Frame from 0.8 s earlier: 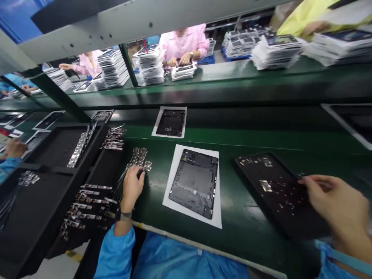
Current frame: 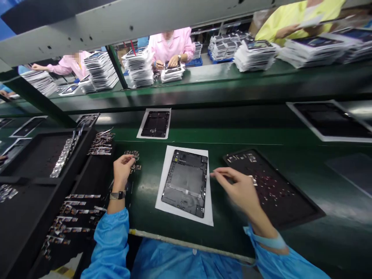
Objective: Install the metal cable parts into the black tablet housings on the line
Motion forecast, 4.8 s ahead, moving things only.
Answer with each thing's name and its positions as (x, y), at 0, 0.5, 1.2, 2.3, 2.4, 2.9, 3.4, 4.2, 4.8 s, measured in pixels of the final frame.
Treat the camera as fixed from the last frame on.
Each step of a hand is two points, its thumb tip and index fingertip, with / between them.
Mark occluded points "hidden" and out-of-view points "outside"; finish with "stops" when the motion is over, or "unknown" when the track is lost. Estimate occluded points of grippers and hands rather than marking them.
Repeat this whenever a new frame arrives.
flex cable with small metal board: (133, 162) (185, 178) (192, 180) (193, 180) (193, 180) (193, 180) (193, 179) (170, 170) (192, 189)
left hand: (134, 157)/(132, 155) (185, 176)/(183, 170) (193, 179)/(190, 175) (194, 184)/(194, 177) (194, 184)/(195, 177) (194, 184)/(195, 177) (193, 184)/(194, 176) (173, 171)/(166, 166) (190, 186)/(187, 182)
right hand: (215, 173)/(214, 173) (194, 183)/(195, 188) (195, 183)/(195, 189) (196, 178)/(195, 187) (196, 179)/(196, 187) (196, 179)/(196, 188) (198, 179)/(196, 188) (193, 193)/(197, 198) (194, 195)/(191, 199)

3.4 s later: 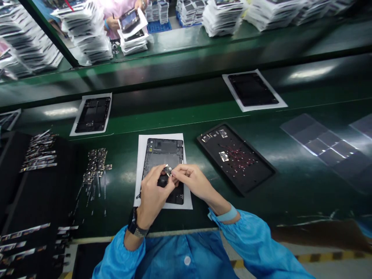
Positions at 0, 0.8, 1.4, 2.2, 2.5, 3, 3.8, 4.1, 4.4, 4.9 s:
flex cable with small metal board: (167, 171) (139, 169) (169, 180) (173, 182) stops
left hand: (168, 176)/(168, 167) (140, 172)/(131, 167) (165, 179)/(163, 174) (170, 182)/(168, 178) (168, 183)/(169, 178) (171, 186)/(171, 179) (171, 189)/(173, 177) stops
right hand: (170, 172)/(171, 180) (171, 182)/(175, 186) (171, 186)/(169, 190) (174, 189)/(173, 195) (174, 188)/(173, 195) (174, 190)/(174, 197) (175, 188)/(174, 197) (175, 188)/(174, 198) (175, 188)/(175, 199) (176, 187)/(178, 199)

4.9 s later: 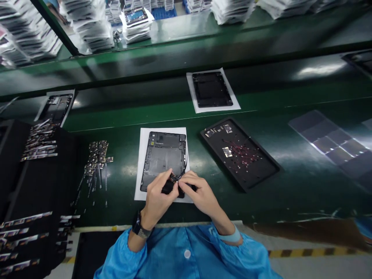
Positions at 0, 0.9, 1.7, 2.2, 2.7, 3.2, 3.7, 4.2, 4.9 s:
black tablet housing on white sheet: (164, 164) (165, 168) (141, 103) (122, 100) stops
black tablet housing on white sheet: (212, 90) (201, 90) (194, 91) (169, 165) stops
flex cable with small metal board: (176, 177) (132, 110) stops
flex cable with small metal board: hidden hidden hidden hidden hidden (108, 161) (115, 188) (172, 193) (175, 188)
left hand: (174, 182)/(175, 169) (154, 133)/(155, 129) (138, 78)/(135, 75) (112, 71)/(117, 73) (101, 166)/(104, 169) (110, 159)/(110, 159) (108, 177)/(105, 172) (173, 182)/(176, 183) (181, 175)/(176, 178)
right hand: (177, 181)/(179, 193) (218, 99)/(225, 100) (205, 98)/(207, 104) (187, 178)/(188, 182) (256, 159)/(254, 160) (245, 153)/(245, 154) (265, 151)/(257, 151) (197, 165)/(189, 168) (180, 166)/(174, 164)

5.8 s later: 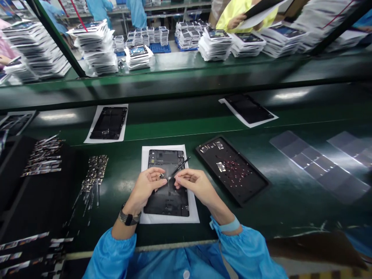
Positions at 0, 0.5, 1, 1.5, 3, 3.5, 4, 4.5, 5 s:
flex cable with small metal board: (170, 176) (154, 172) (167, 187) (168, 187) (166, 176) (167, 178) (168, 180) (142, 173) (179, 188)
left hand: (170, 180)/(164, 173) (150, 171)/(146, 165) (169, 185)/(164, 182) (170, 184)/(167, 181) (168, 180)/(167, 172) (168, 182)/(168, 174) (166, 181)/(165, 178) (137, 170)/(129, 164) (175, 189)/(170, 182)
right hand: (175, 179)/(176, 180) (183, 183)/(183, 189) (172, 189)/(177, 196) (171, 189)/(176, 194) (169, 174)/(172, 184) (168, 175)/(172, 186) (173, 175)/(173, 186) (179, 193)/(177, 199) (175, 196)/(176, 202)

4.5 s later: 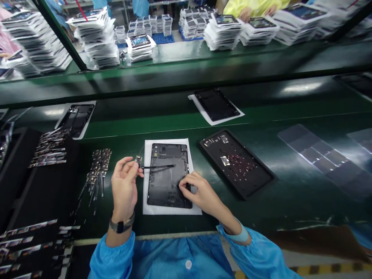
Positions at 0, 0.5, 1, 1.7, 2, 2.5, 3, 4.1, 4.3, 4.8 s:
flex cable with small metal board: (145, 166) (182, 181) (184, 181) (184, 180) (185, 181) (184, 179) (187, 181) (186, 181) (186, 182) (177, 183)
left hand: (140, 162)/(132, 157) (178, 181)/(173, 175) (180, 182)/(179, 177) (178, 184)/(177, 179) (179, 184)/(178, 180) (179, 184)/(176, 177) (182, 188)/(181, 177) (182, 189)/(184, 179) (181, 190)/(183, 179) (176, 191)/(173, 190)
right hand: (182, 186)/(180, 191) (178, 189)/(179, 195) (180, 187)/(181, 196) (180, 187)/(181, 196) (181, 188)/(182, 196) (181, 186)/(182, 194) (186, 186)/(184, 193) (185, 186)/(184, 196) (185, 186)/(183, 196) (190, 185)/(185, 190)

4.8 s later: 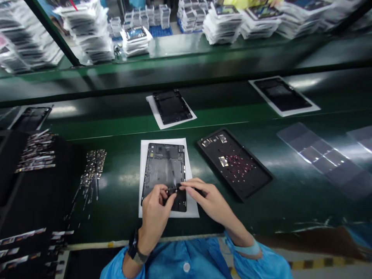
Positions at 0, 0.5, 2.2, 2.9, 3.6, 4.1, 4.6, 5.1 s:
black tablet housing on white sheet: (164, 176) (165, 180) (105, 111) stops
black tablet housing on white sheet: (172, 107) (165, 107) (188, 169) (167, 184) stops
flex cable with small metal board: (173, 188) (94, 119) stops
flex cable with small metal board: hidden hidden hidden hidden hidden (91, 161) (121, 168) (165, 179)
left hand: (172, 193)/(169, 192) (154, 145)/(154, 140) (156, 116)/(158, 134) (151, 148)/(153, 146) (95, 186)/(96, 181) (94, 161)/(93, 155) unknown
right hand: (187, 188)/(182, 192) (181, 109)/(186, 109) (213, 188)/(207, 185) (209, 193)/(203, 196) (237, 144)/(236, 149) (243, 155)/(239, 154) (251, 156)/(247, 158) (208, 162)/(207, 164)

